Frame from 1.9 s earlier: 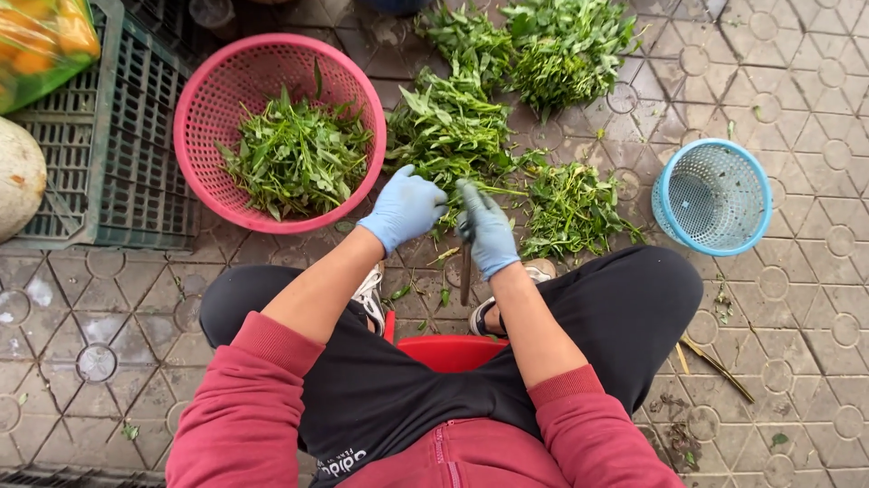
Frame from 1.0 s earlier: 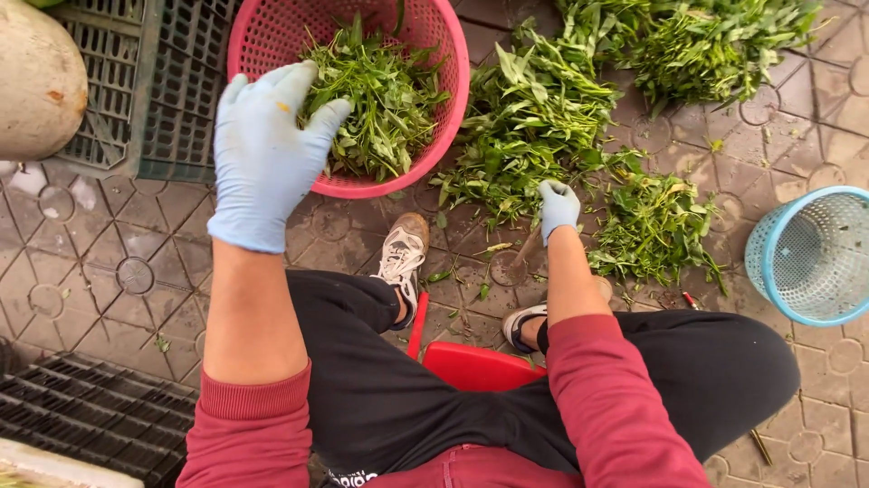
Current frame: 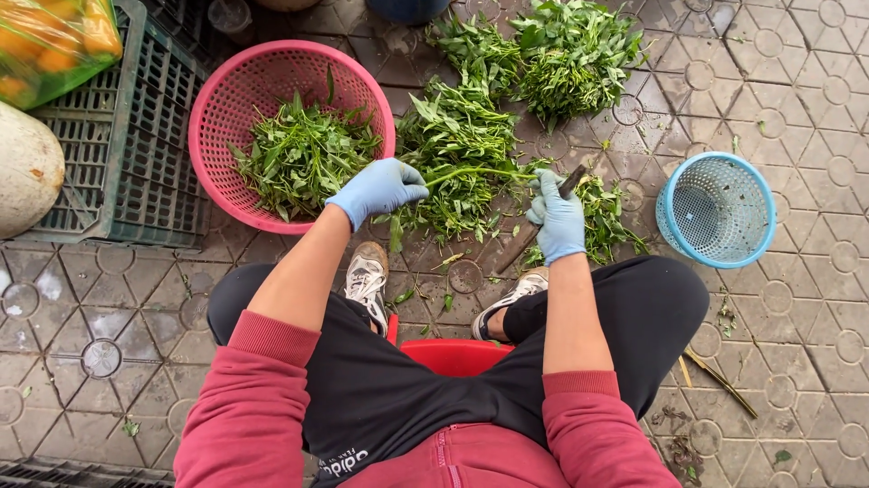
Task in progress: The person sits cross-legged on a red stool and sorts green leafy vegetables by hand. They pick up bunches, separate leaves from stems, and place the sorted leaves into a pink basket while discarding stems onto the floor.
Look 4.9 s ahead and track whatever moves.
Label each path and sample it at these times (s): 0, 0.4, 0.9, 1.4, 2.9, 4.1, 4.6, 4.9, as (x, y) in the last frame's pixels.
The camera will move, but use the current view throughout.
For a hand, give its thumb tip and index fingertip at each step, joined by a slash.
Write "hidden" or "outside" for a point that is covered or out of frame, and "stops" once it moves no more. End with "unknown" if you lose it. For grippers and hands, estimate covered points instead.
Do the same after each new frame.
knife with dark blade: (555, 207) (475, 259) (502, 237) (494, 211) (517, 233) (508, 256) (490, 247) (506, 236)
long water spinach stem: (464, 172) (459, 199) (448, 203) (433, 202) (472, 183) hidden hidden hidden
water spinach stem: hidden hidden hidden hidden hidden (455, 247) (448, 234) (448, 225)
left hand: (428, 192)/(427, 193) (447, 206)/(447, 208) (455, 187)/(457, 192) (426, 215)/(425, 207) (461, 186)/(461, 183) (363, 227)/(339, 189) (389, 222)/(379, 187) (413, 193)/(409, 179)
right hand: (543, 170)/(538, 173) (469, 191)/(464, 192) (491, 188)/(491, 203) (467, 188)/(470, 192) (545, 171)/(504, 175) (479, 248)/(465, 237) (462, 233)/(465, 234) (478, 215)/(481, 217)

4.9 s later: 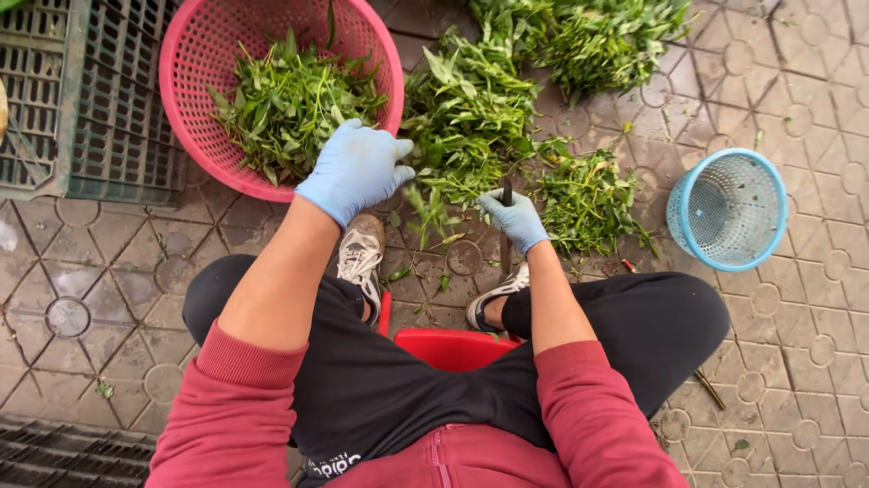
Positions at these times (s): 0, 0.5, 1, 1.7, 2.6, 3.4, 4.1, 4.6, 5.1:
knife with dark blade: (506, 224) (509, 242) (507, 216) (475, 237) (475, 224) (464, 240) (458, 284) (483, 230) (497, 242)
water spinach stem: (445, 206) (451, 202) (424, 149) hidden hidden hidden hidden hidden hidden
thin leafy green sprig: hidden hidden (423, 217) (411, 221) (411, 217) (452, 196) hidden hidden hidden
small leafy green sprig: hidden hidden hidden hidden hidden (411, 243) (420, 229) (446, 209) (452, 181)
left hand: (411, 172)/(407, 154) (453, 188)/(450, 187) (418, 164)/(412, 165) (382, 175)/(351, 136) (412, 184)/(399, 180) (458, 190)/(461, 186) (368, 175)/(342, 137) (429, 192)/(448, 184) (430, 172)/(429, 165)
right hand: (479, 199)/(482, 200) (527, 174)/(489, 186) (567, 159)/(541, 175) (429, 214)/(445, 213) (452, 223)/(448, 220) (492, 158)/(478, 159) (409, 264)/(413, 251) (451, 223)/(453, 212) (511, 182)/(483, 180)

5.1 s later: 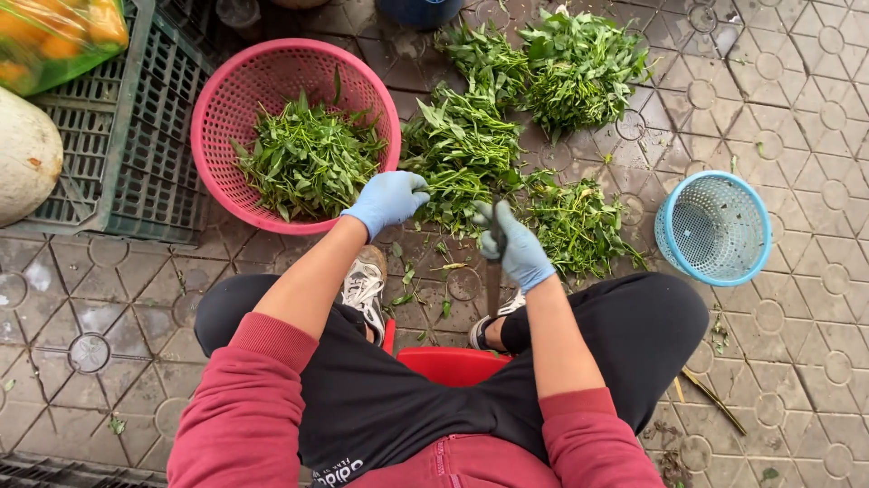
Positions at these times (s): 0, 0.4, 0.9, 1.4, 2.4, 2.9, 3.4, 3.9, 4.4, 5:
knife with dark blade: (494, 260) (474, 257) (470, 257) (500, 207) (501, 232) (501, 240) (501, 243) (509, 245) (519, 249) (509, 238)
small leafy green sprig: (448, 206) (459, 208) (457, 209) (424, 194) hidden hidden hidden hidden hidden hidden
small bunch of water spinach: hidden hidden hidden hidden (441, 206) (435, 200) (425, 216) (452, 204) (455, 222) (455, 222)
water spinach stem: hidden hidden hidden hidden hidden hidden hidden hidden (468, 195) (421, 194)
left hand: (427, 199)/(426, 193) (451, 222)/(453, 214) (448, 215)/(449, 204) (412, 200)/(409, 203) (376, 217)/(362, 174) (374, 215)/(365, 184) (377, 220)/(366, 189) (440, 183)/(441, 174) (443, 206)/(437, 201) (431, 196)/(427, 190)
right hand: (503, 201)/(478, 202) (476, 197)/(476, 189) (468, 204)/(470, 210) (483, 194)/(486, 194) (473, 227)/(478, 227) (484, 238)/(491, 231) (461, 229)/(467, 221) (493, 207)/(497, 196) (509, 201)/(508, 200) (570, 195)/(551, 205)

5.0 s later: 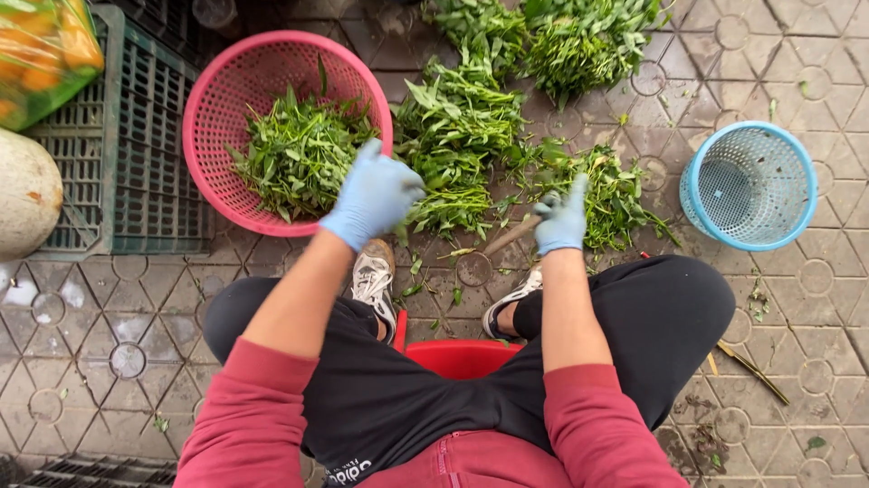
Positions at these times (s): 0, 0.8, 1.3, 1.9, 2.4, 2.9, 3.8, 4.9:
knife with dark blade: (517, 229) (498, 217) (532, 215) (485, 256) (508, 271) (498, 268) (523, 258) (518, 229)
small bunch of water spinach: (451, 210) (451, 210) (451, 210) (451, 210) (451, 210) (451, 210) (451, 210) (466, 235)
water spinach stem: hidden (467, 216) (466, 187) (468, 202) (301, 153) (261, 183) hidden hidden
water spinach stem: hidden hidden hidden hidden hidden (472, 225) (485, 197) hidden
left hand: (425, 193)/(420, 187) (273, 143)/(255, 125) (452, 192)/(448, 181) (457, 209)/(451, 207) (315, 173)/(272, 139) (379, 225)/(361, 188) (465, 201)/(462, 197) (384, 243)/(366, 210)
right hand: (582, 176)/(561, 189) (484, 215)/(485, 215) (499, 190)/(504, 180) (508, 173)/(495, 174) (522, 231)/(516, 232) (488, 221)/(494, 229) (553, 182)/(513, 194) (498, 225)/(502, 222)

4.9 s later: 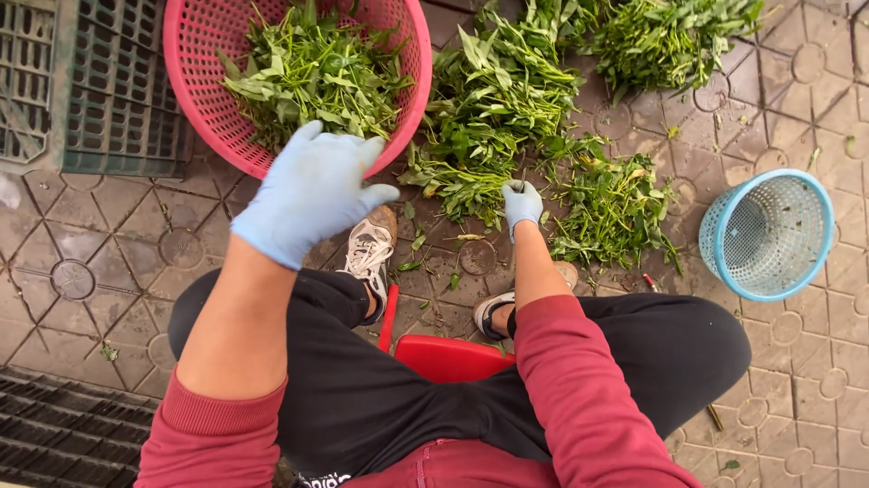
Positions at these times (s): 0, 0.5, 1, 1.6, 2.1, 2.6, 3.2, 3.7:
knife with dark blade: (521, 192) (548, 183) (564, 195) (584, 209) (550, 221) (500, 244) (515, 250) hidden
small bunch of water spinach: (464, 187) (479, 178) (494, 181) (464, 213) stops
thick water spinach stem: hidden hidden (514, 169) (522, 165) (516, 176) (491, 146) (497, 178) (289, 93)
left hand: (393, 188)/(377, 143) (439, 153)/(431, 124) (451, 156)/(449, 133) (486, 167)/(488, 155) (502, 193)/(501, 183) (495, 169)/(493, 168) (479, 190)/(484, 178) (321, 111)/(249, 30)
right hand: (502, 184)/(506, 182) (517, 171)/(523, 163) (532, 170)/(539, 162) (580, 166)/(583, 163) (542, 169)/(543, 166) (523, 176)/(517, 159) (529, 182)/(525, 168) (535, 184)/(538, 172)

